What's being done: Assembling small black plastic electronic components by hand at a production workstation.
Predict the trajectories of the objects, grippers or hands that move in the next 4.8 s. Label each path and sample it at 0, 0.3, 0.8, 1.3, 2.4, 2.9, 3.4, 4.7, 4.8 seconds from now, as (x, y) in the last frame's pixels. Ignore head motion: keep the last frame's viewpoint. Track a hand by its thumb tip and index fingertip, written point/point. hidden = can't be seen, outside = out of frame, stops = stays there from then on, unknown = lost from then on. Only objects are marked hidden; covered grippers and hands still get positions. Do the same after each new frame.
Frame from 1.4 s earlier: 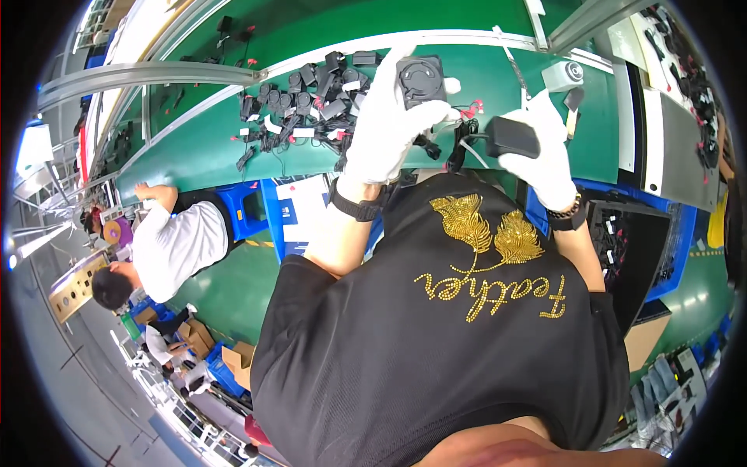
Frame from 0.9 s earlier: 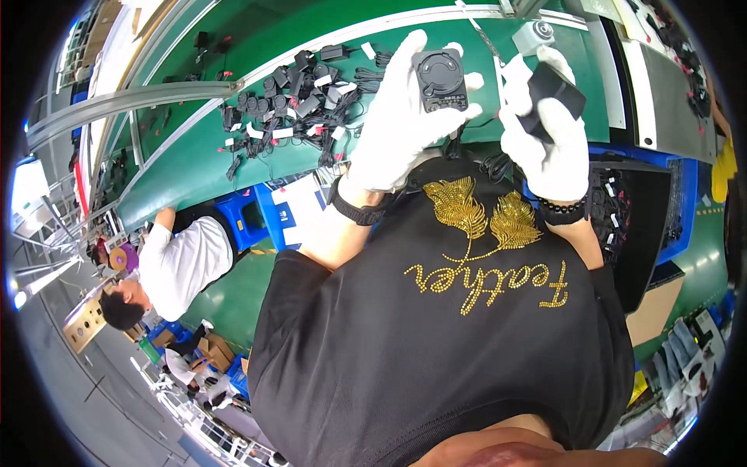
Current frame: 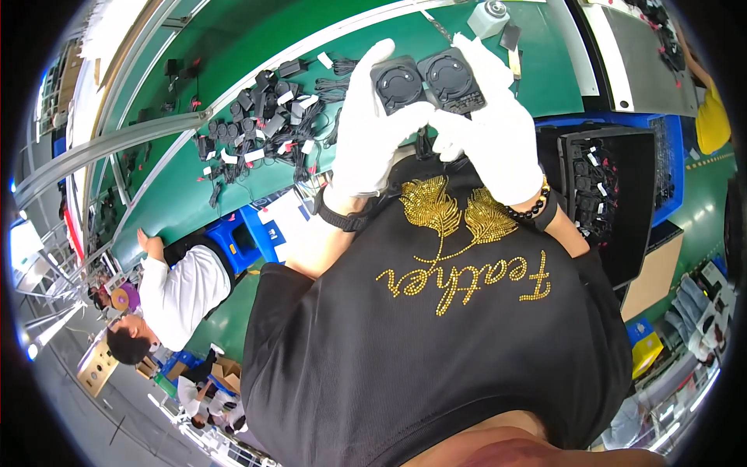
black power adapter with cable: (398, 86) (390, 86) (390, 98) (418, 119) (448, 70) (608, 176) (672, 262) hidden hidden
black power adapter with cable: (451, 82) (445, 80) (441, 85) (461, 89) (497, 86) (623, 199) (671, 282) hidden hidden
left hand: (426, 115)/(391, 50) (437, 106)/(397, 50) (445, 123)/(402, 67) (448, 121)/(424, 77) (358, 63)/(355, 17) (528, 153)/(544, 134) (543, 160)/(536, 159) (291, 99)/(272, 91) (272, 105)/(253, 100)
right hand: (441, 122)/(456, 46) (441, 124)/(459, 57) (473, 102)/(460, 57) (486, 71)/(449, 41) (538, 56)/(459, 27) (482, 170)/(462, 160) (653, 312)/(679, 242) (606, 207)/(616, 193) (598, 174)/(608, 158)

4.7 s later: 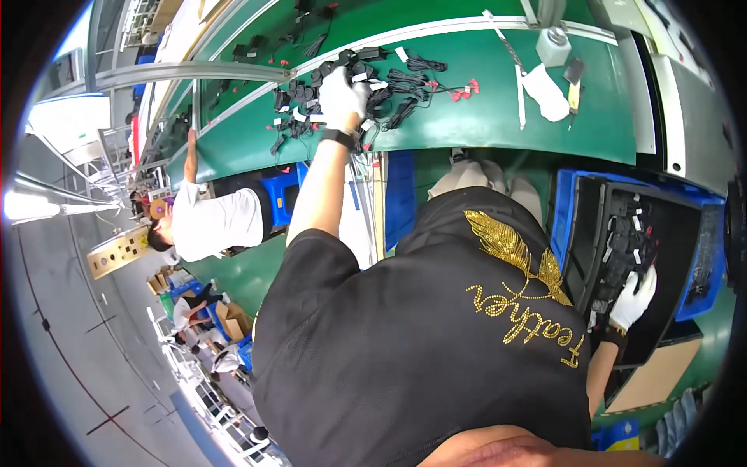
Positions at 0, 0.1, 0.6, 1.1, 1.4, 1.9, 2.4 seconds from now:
black power adapter with cable: hidden hidden (251, 93) (282, 96) (331, 74) (393, 84) (407, 75)
black power adapter with cable: hidden hidden hidden (359, 61) (406, 55) (424, 68) (450, 61)
left hand: (363, 83)/(348, 72) (348, 84)/(332, 76) (246, 96)/(252, 84) (264, 100)/(283, 82) (319, 74)/(337, 54) (362, 56)/(394, 58) (362, 60)/(401, 44)
right hand: (635, 273)/(649, 261) (633, 230)/(647, 216) (366, 105)/(353, 87) (359, 64)/(353, 54) (419, 30)/(396, 45) (425, 77)/(430, 42) (441, 92)/(460, 43)

